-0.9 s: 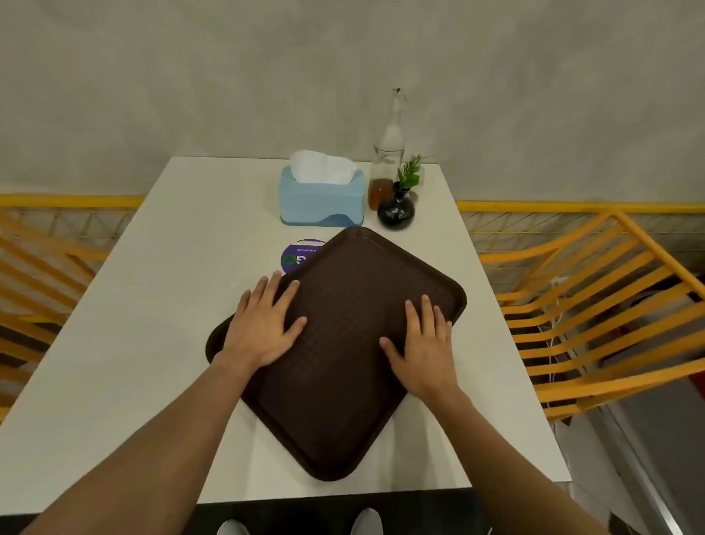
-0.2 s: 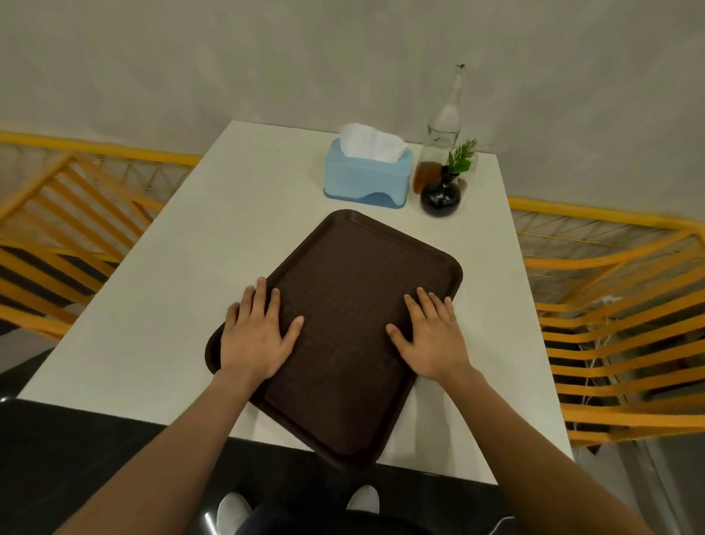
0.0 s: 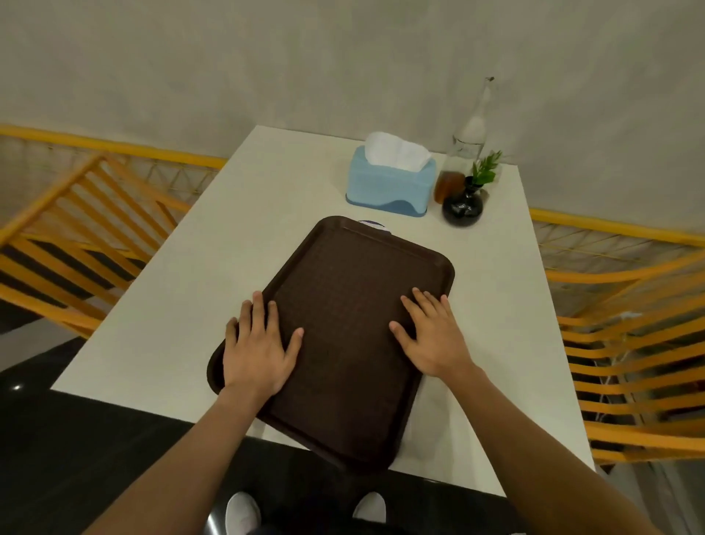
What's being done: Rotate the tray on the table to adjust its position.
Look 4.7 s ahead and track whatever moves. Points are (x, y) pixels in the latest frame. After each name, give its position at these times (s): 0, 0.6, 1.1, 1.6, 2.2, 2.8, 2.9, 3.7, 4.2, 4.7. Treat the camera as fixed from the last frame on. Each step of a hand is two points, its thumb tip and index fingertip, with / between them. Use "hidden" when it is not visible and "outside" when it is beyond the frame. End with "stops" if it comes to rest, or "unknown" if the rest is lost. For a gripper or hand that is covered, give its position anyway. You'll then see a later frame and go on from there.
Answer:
dark brown tray: (339, 333) (274, 322) (272, 319) (243, 291) (244, 269) (246, 269) (246, 270) (243, 270) (241, 271) (241, 259)
left hand: (299, 327)/(270, 303) (223, 330)/(192, 319) (202, 313)/(187, 279) (157, 289)/(160, 262) (165, 264)/(166, 240) (164, 267)/(166, 240) (164, 267)/(166, 240) (163, 267)/(166, 240) (167, 265)/(165, 237) (209, 227)/(215, 200)
right hand: (393, 319)/(404, 294) (339, 296)/(360, 271) (336, 323)/(357, 300) (283, 291)/(326, 265) (285, 269)/(321, 248) (288, 277)/(322, 259) (288, 277)/(323, 259) (288, 278)/(321, 259) (285, 279)/(322, 259) (300, 257)/(333, 242)

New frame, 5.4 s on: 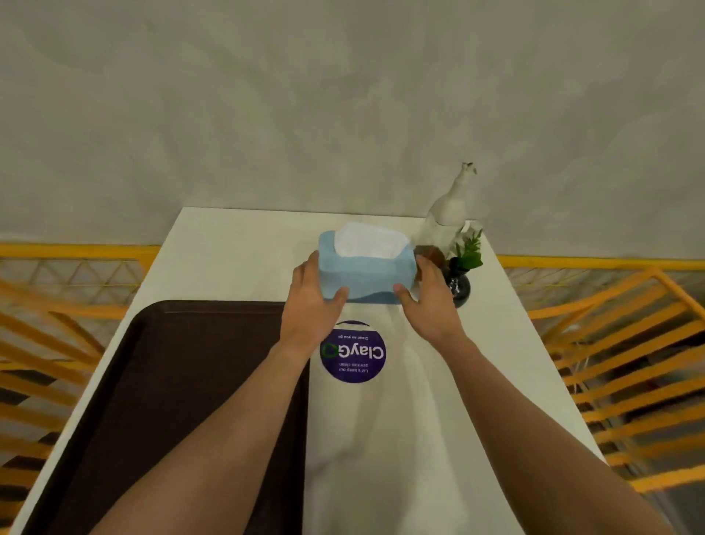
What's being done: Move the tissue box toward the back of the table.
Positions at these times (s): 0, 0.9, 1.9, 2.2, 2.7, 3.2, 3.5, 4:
light blue tissue box: (367, 265) (365, 263) (225, 241) (199, 239) (212, 241) (220, 216) (224, 209) (225, 208)
left hand: (348, 286)/(321, 253) (348, 289)/(323, 252) (183, 275)/(157, 228) (151, 274)/(126, 227) (174, 267)/(154, 230) (184, 244)/(166, 220) (189, 236)/(175, 219) (188, 234)/(164, 212)
right hand: (397, 284)/(417, 258) (386, 292)/(409, 263) (235, 275)/(270, 236) (204, 274)/(240, 232) (218, 266)/(249, 232) (228, 239)/(252, 211) (234, 233)/(256, 219) (236, 231)/(256, 220)

